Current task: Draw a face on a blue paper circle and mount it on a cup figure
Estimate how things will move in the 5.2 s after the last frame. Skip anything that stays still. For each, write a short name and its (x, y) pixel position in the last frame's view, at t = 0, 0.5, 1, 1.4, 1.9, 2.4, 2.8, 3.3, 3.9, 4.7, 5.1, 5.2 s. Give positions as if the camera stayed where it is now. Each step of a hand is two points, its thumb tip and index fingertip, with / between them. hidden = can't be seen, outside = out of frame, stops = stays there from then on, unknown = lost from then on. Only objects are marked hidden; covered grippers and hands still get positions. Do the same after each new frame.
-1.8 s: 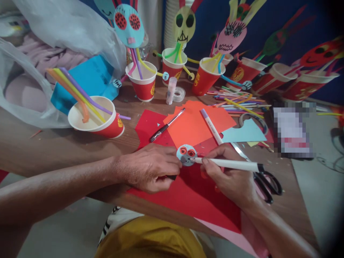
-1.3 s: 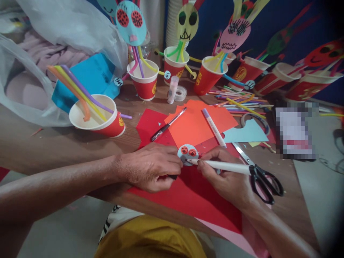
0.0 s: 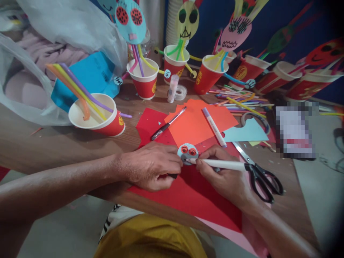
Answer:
white marker pen: (220, 164) (221, 164) (229, 162) (247, 161) (235, 162) (226, 169) (226, 168) (224, 166) (221, 166) stops
right hand: (197, 160)/(202, 163) (197, 159)/(203, 162) (205, 157)/(209, 160) (218, 151)/(219, 144) (204, 158)/(207, 161) (198, 165)/(202, 168) (198, 163)/(202, 165) (196, 160)/(200, 162) stops

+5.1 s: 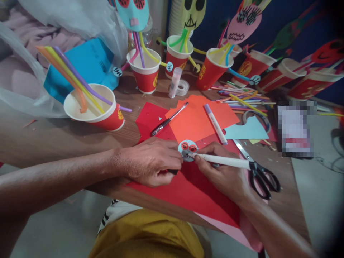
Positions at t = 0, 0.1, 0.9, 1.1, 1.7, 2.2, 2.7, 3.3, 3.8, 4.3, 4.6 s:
white marker pen: (223, 161) (223, 161) (244, 154) (241, 160) (224, 165) (222, 165) (222, 164) (228, 161) (225, 163) stops
right hand: (196, 155)/(200, 158) (196, 155)/(200, 158) (212, 147)/(214, 147) (208, 155)/(211, 155) (196, 162)/(201, 165) (195, 161)/(200, 165) (196, 161)/(201, 165) (202, 158)/(207, 163) (199, 159)/(204, 164) stops

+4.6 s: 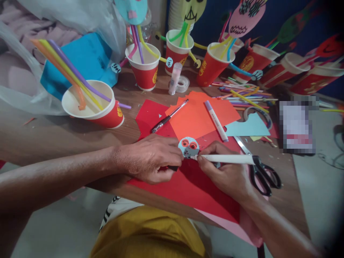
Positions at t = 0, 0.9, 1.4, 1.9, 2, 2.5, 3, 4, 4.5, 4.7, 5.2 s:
white marker pen: (225, 159) (227, 156) (225, 158) (221, 159) (220, 160) (221, 160) (221, 160) (248, 144) (265, 142) (259, 140) (252, 139)
black marker cap: (173, 168) (172, 167) (173, 168) (173, 168) (173, 168) (172, 166) (172, 166) (171, 164) (171, 150) (171, 144) (165, 129)
right hand: (199, 156)/(203, 160) (201, 154)/(205, 160) (197, 155)/(200, 157) (195, 157)/(199, 160) (194, 157)/(198, 160) (194, 157)/(199, 160) (195, 157)/(199, 159) (221, 139)/(225, 139) (242, 133)/(240, 131) (263, 132)/(237, 130) (248, 136)/(242, 132)

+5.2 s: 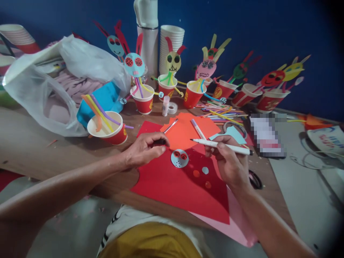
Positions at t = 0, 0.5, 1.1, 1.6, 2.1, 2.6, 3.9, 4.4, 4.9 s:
white marker pen: (221, 145) (218, 153) (203, 162) (200, 163) (200, 165) (212, 160) (209, 162) stops
left hand: (164, 147)/(168, 147) (165, 155)/(173, 158) (163, 164)/(171, 164) stops
right hand: (218, 143)/(215, 141) (202, 151)/(203, 149) (186, 162)/(189, 164) (183, 163)/(187, 165) (183, 164)/(187, 167) (193, 158)/(197, 161) (192, 161)/(195, 165) (191, 163)/(194, 167) (188, 162)/(191, 163)

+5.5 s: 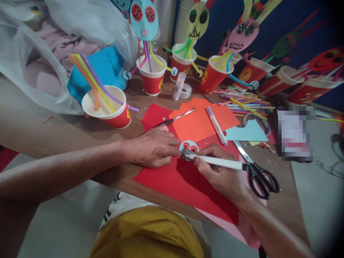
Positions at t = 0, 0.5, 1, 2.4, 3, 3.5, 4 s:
white marker pen: (217, 161) (215, 161) (218, 161) (247, 148) (246, 153) (223, 155) (218, 160)
left hand: (171, 155)/(177, 157) (170, 154)/(178, 157) (171, 154)/(178, 157) (180, 148)/(192, 148) (177, 149)/(186, 148) (173, 158)/(183, 160) (173, 159)/(181, 162)
right hand: (196, 157)/(198, 160) (195, 158)/(198, 160) (197, 156)/(200, 158) (248, 144)/(233, 136) (229, 148)/(234, 144) (207, 151)/(206, 151) (200, 156)/(202, 160)

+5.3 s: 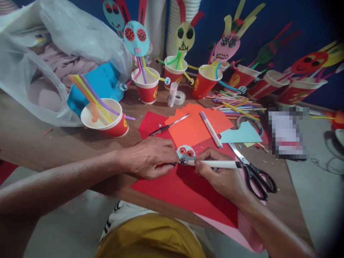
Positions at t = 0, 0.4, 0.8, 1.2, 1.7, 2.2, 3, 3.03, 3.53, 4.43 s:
white marker pen: (212, 164) (214, 163) (216, 163) (218, 162) (226, 159) (226, 155) (224, 162) (224, 162) (215, 167) (214, 166)
black marker cap: hidden hidden hidden hidden hidden hidden (177, 150) (177, 149) (178, 156) (178, 159)
left hand: (170, 165)/(177, 167) (171, 165)/(176, 167) (170, 165)/(176, 167) (170, 165)/(177, 167) (170, 165)/(178, 167) (173, 163)/(183, 165) (176, 153)/(183, 152) (176, 153)/(183, 152) (178, 158)/(186, 157) (178, 162)/(188, 162)
right hand: (196, 162)/(198, 166) (198, 161)/(201, 166) (200, 160)/(203, 167) (200, 159)/(205, 166) (207, 154)/(209, 160) (215, 150)/(212, 149) (215, 159)/(214, 158) (214, 160)/(213, 159) (203, 165)/(202, 162) (201, 163)/(201, 161)

